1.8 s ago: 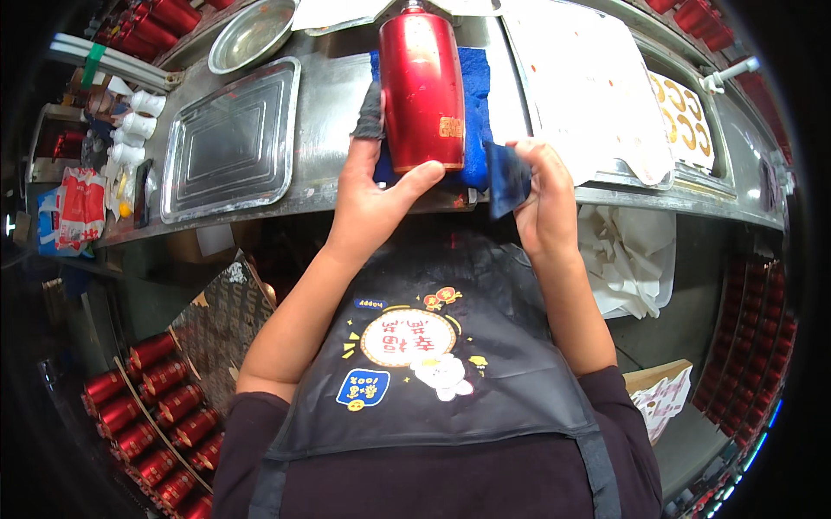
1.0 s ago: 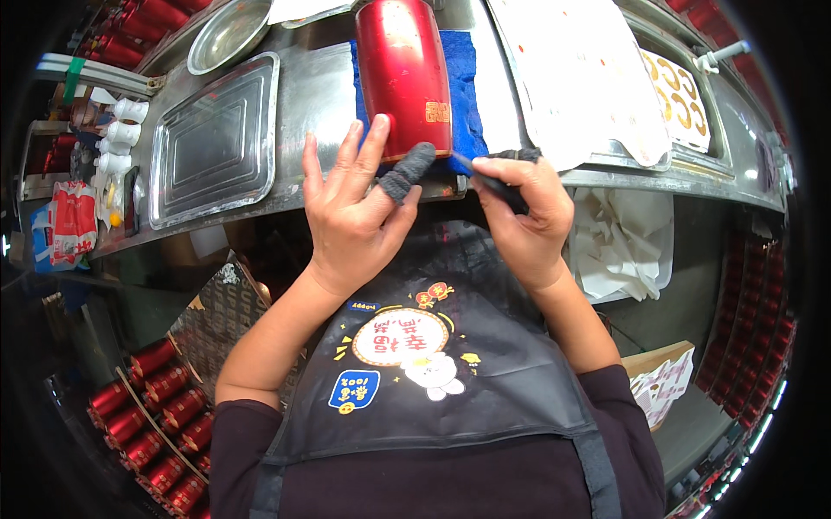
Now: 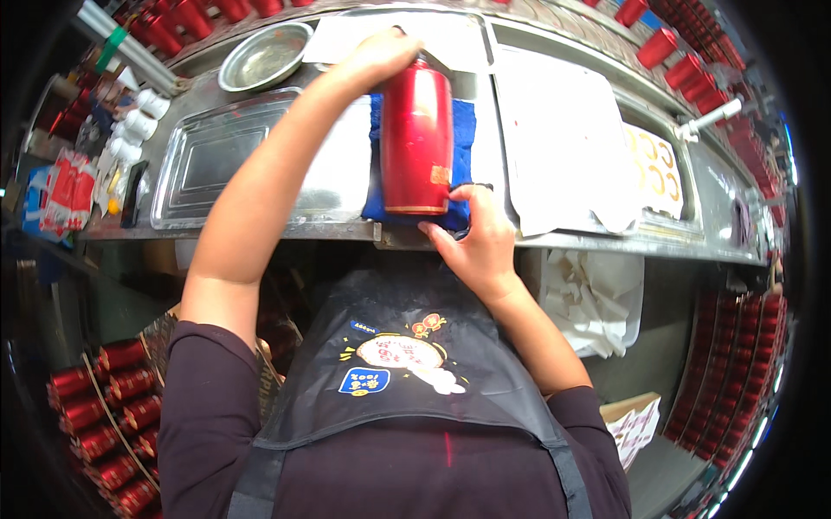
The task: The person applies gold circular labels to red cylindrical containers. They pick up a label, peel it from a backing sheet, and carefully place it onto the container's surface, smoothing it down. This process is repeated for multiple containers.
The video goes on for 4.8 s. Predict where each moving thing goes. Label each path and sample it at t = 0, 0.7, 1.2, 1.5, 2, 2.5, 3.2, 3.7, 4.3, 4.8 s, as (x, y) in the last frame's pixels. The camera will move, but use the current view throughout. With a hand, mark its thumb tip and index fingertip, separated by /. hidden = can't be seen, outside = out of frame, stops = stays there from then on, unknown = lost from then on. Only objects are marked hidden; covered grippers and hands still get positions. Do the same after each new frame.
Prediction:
red bottle with gold lettering: (417, 136) (226, 290) outside outside outside hidden hidden hidden hidden hidden
red metallic bottle: hidden hidden hidden hidden hidden outside outside (238, 76) (269, 100) (314, 122)
blue scraper card: (457, 208) (334, 239) (391, 206) (396, 165) (404, 199) (378, 254) (527, 193) (447, 220) hidden hidden
left hand: (420, 52)/(405, 49) (150, 303)/(150, 309) outside outside outside (166, 274)/(156, 266) outside (192, 54)/(220, 57) (280, 147)/(286, 67) (309, 166)/(293, 88)
right hand: (436, 225)/(459, 197) (342, 254)/(323, 230) (353, 187)/(361, 203) (361, 145)/(387, 165) (370, 174)/(385, 193) (386, 220)/(353, 217) (535, 190)/(537, 170) (436, 181)/(424, 185) (301, 158)/(298, 91) (384, 180)/(401, 134)

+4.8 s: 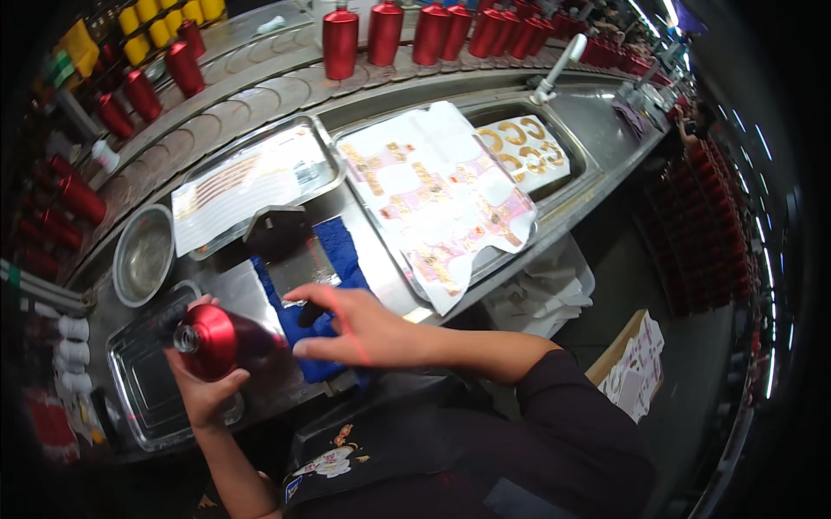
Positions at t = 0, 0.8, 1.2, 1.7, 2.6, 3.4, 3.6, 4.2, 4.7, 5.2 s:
blue scraper card: hidden (561, 177) (567, 177) (550, 167) (557, 159) (588, 110) (597, 86) outside (124, 110) (180, 304)
backing sheet of gold ring labels: (522, 151) (508, 164) (507, 167) (502, 163) (508, 161) (533, 111) (535, 90) (323, 30) (112, 230) (162, 357)
gold C-shaped label: hidden (475, 151) (471, 152) (462, 156) (469, 152) (494, 119) (494, 99) (251, 98) (122, 278) (134, 338)
left hand: (247, 378)/(188, 304) (112, 428)/(109, 417) (102, 416)/(105, 405) (116, 438)/(112, 425) (116, 432)/(113, 425) (92, 391)/(101, 376) (86, 368)/(98, 347) (126, 288)/(135, 289) (150, 302)/(157, 290) (133, 374)/(131, 373)
right hand: (307, 355)/(295, 299) (553, 164)/(562, 158) (549, 166)/(551, 167) (533, 157)/(536, 159) (547, 148)/(549, 145) (576, 85)/(575, 83) (582, 60)/(580, 58) outside (79, 149)/(85, 134) (160, 328)/(163, 313)

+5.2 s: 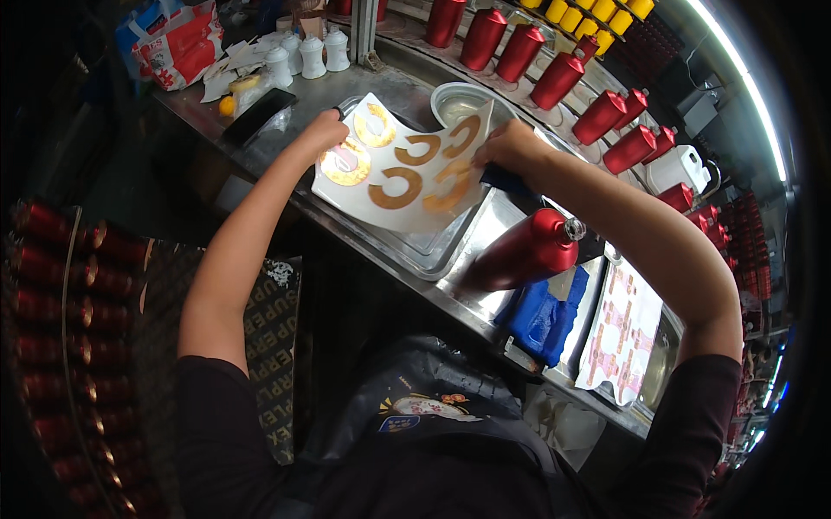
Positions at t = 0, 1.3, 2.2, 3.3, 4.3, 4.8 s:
blue scraper card: (504, 179) (644, 350) (630, 334) (623, 354) (557, 350) (525, 361)
gold C-shaped label: (374, 125) (361, 131) (361, 131) (358, 129) (371, 119) (523, 222)
left hand: (342, 134)/(339, 131) (471, 113)/(463, 109) (340, 149)/(333, 147) (344, 132)/(324, 114) (367, 108)/(348, 101) (530, 220)/(531, 167)
right hand: (469, 163)/(477, 161) (646, 301)/(641, 299) (634, 299)/(627, 296) (626, 316)/(620, 315) (563, 338)/(555, 329) (538, 279)/(517, 248)

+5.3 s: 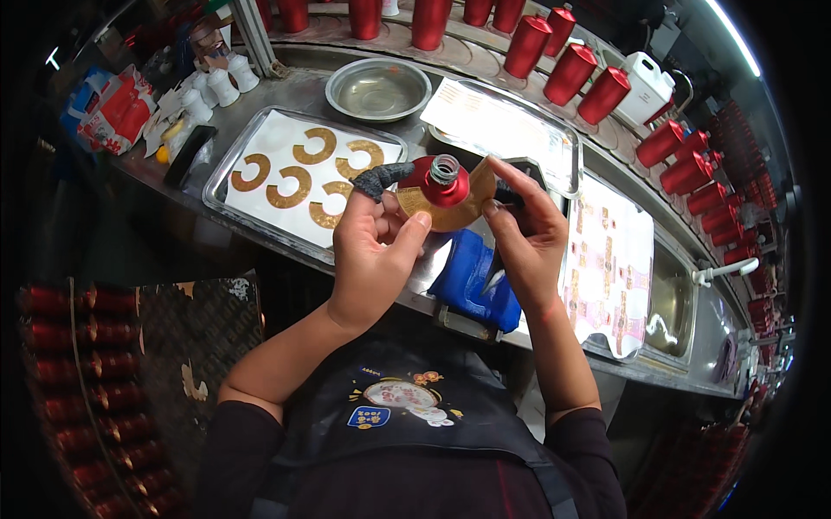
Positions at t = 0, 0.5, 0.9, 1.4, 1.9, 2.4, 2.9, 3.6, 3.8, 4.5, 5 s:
blue scraper card: (497, 263) (483, 251) (490, 245) (482, 253) (481, 258) (482, 256) (478, 261) (480, 262) (481, 264) (486, 259) hidden
left hand: (423, 216)/(407, 190) (414, 206)/(395, 165) (418, 208)/(402, 166) (416, 204)/(403, 166) (419, 204)/(404, 165) (424, 204)/(408, 164) (424, 196)/(412, 167) (432, 207)/(413, 172) (431, 208)/(412, 168) (433, 199)/(420, 168) (440, 258)/(411, 203)
right hand: (488, 210)/(491, 163) (464, 201)/(474, 173) (473, 192)/(478, 152) (464, 201)/(479, 151) (461, 200)/(475, 148) (461, 200)/(472, 147) (450, 208)/(472, 153) (447, 220)/(474, 155) (447, 223)/(475, 155) (455, 208)/(474, 151) (451, 216)/(470, 159)

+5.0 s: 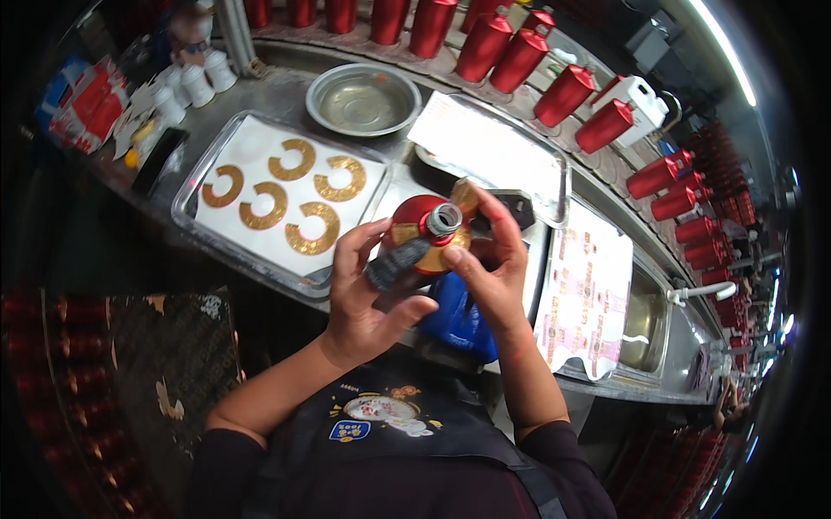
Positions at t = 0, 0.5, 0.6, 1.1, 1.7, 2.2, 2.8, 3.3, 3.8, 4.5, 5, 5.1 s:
red metallic bottle: (423, 237) (403, 236) (405, 237) (407, 233) (414, 237) (412, 251) stops
blue scraper card: hidden hidden hidden hidden hidden (467, 293) (462, 304) (464, 308) (466, 313) (471, 310) (468, 314) (464, 318)
gold C-shaped label: (435, 253) (411, 235) (412, 235) (414, 223) (418, 242) (418, 255) (406, 263) stops
left hand: (429, 298)/(400, 238) (366, 271)/(358, 225) (365, 277)/(354, 228) (395, 278)/(390, 237) (430, 268)/(399, 202) (419, 299)/(416, 209) (409, 306)/(416, 211) (401, 255)/(411, 207) (416, 275)/(418, 214) (418, 272)/(416, 210) stops
right hand: (441, 253)/(463, 190) (414, 249)/(442, 186) (415, 247)/(442, 184) (426, 233)/(438, 181) (443, 220)/(458, 164) (445, 239)/(465, 175) (432, 250)/(455, 180) (420, 269)/(438, 223) (437, 258)/(435, 215) (453, 244)/(436, 230) (439, 269)/(449, 236) (434, 270)/(448, 244)

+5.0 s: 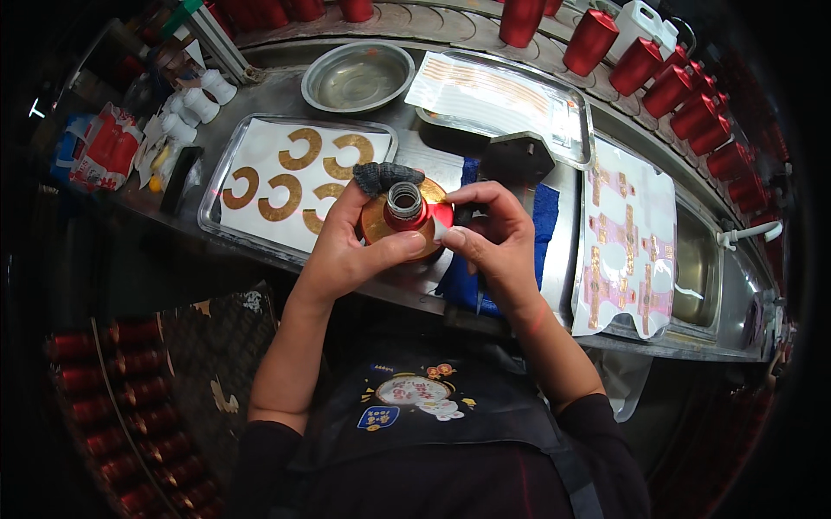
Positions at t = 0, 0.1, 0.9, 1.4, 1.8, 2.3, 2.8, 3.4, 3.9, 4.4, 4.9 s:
red metallic bottle: (406, 221) (406, 219) (405, 221) (408, 220) (409, 222) (410, 224) (412, 220) (412, 226) (415, 224) (422, 222) (430, 222)
blue scraper card: (479, 279) (475, 283) (474, 268) (481, 272) (482, 264) (489, 272) (489, 247) (470, 207) (454, 265) (428, 257) (424, 262)
gold C-shaped label: (409, 234) (409, 232) (409, 228) (412, 228) (411, 231) (413, 232) (417, 229) (416, 236) (420, 236) (427, 229) (434, 229)
left hand: (421, 241)/(411, 174) (417, 246)/(409, 172) (423, 235)/(404, 185) (432, 229)/(411, 189) (434, 230)/(413, 186) (433, 234)/(409, 183) (434, 229)/(415, 192) (430, 271)/(408, 187) (431, 273)/(406, 187) (443, 257)/(415, 189) (457, 249)/(408, 192)
right hand: (440, 234)/(449, 196) (436, 236)/(448, 205) (444, 209)/(448, 203) (451, 204)/(447, 183) (433, 198)/(438, 185) (445, 206)/(438, 190) (457, 178)/(449, 186) (466, 205)/(470, 177) (471, 272)/(463, 268) (460, 273)/(437, 268) (462, 257)/(434, 249)

